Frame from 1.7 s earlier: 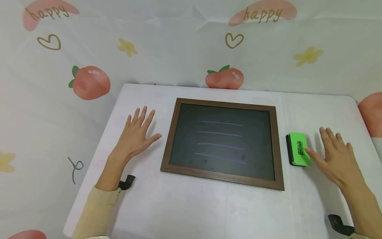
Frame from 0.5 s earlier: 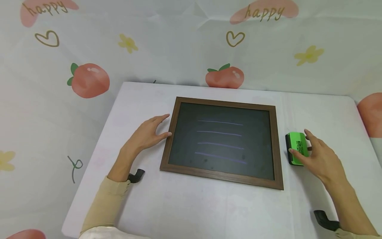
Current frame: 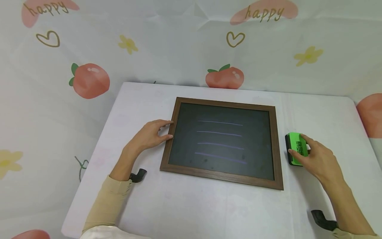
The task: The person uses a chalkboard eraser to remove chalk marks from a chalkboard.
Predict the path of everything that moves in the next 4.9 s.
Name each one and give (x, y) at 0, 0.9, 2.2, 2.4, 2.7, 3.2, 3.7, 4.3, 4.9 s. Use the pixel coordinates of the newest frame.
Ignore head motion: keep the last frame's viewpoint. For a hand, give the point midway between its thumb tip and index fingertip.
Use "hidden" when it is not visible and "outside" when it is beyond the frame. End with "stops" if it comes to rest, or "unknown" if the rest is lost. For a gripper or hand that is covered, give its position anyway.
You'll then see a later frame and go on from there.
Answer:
green chalkboard eraser: (297, 148) (296, 141) (275, 128) (272, 126) (267, 124) (260, 124) (256, 123) (246, 120) (240, 120)
right hand: (296, 144) (297, 138) (277, 129) (273, 127) (268, 125) (260, 125) (256, 124) (246, 121) (240, 119)

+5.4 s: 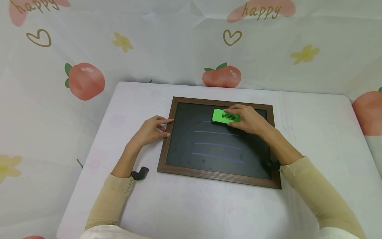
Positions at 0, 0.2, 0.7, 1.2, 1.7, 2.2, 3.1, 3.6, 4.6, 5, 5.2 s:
green chalkboard eraser: (227, 118) (223, 117) (214, 116) (205, 116) (205, 116) (217, 117) (240, 121) (249, 123) (261, 125) (261, 128) (260, 130)
right hand: (226, 118) (222, 118) (213, 117) (203, 117) (203, 117) (216, 118) (239, 122) (250, 125) (261, 125) (260, 128) (260, 131)

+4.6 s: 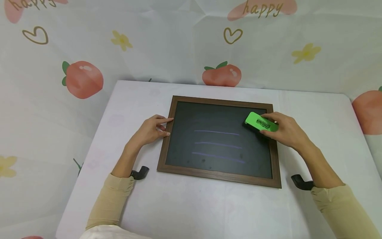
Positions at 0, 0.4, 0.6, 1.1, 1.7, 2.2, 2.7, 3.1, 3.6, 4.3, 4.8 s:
green chalkboard eraser: (261, 124) (261, 127) (260, 129) (257, 133) (255, 133) (249, 132) (239, 131) (230, 129) (218, 128) (207, 128) (207, 127)
right hand: (261, 125) (261, 127) (260, 130) (256, 134) (253, 134) (248, 133) (237, 131) (228, 131) (215, 129) (202, 130) (204, 130)

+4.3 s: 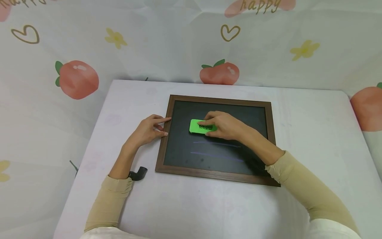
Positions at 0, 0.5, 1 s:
right hand: (200, 130) (202, 129) (209, 128)

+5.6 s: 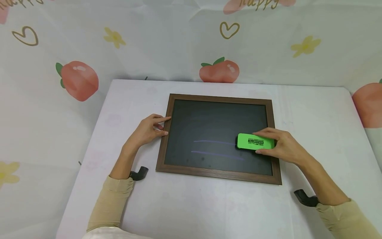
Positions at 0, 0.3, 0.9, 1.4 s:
green chalkboard eraser: (255, 143) (251, 143) (241, 142) (233, 141)
right hand: (255, 145) (250, 145) (239, 143) (232, 142)

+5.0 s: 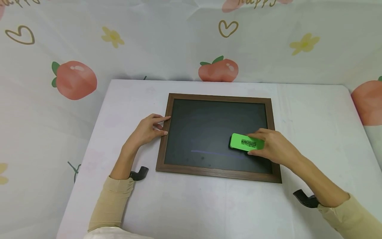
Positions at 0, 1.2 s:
green chalkboard eraser: (247, 143) (260, 145)
right hand: (248, 146) (260, 148)

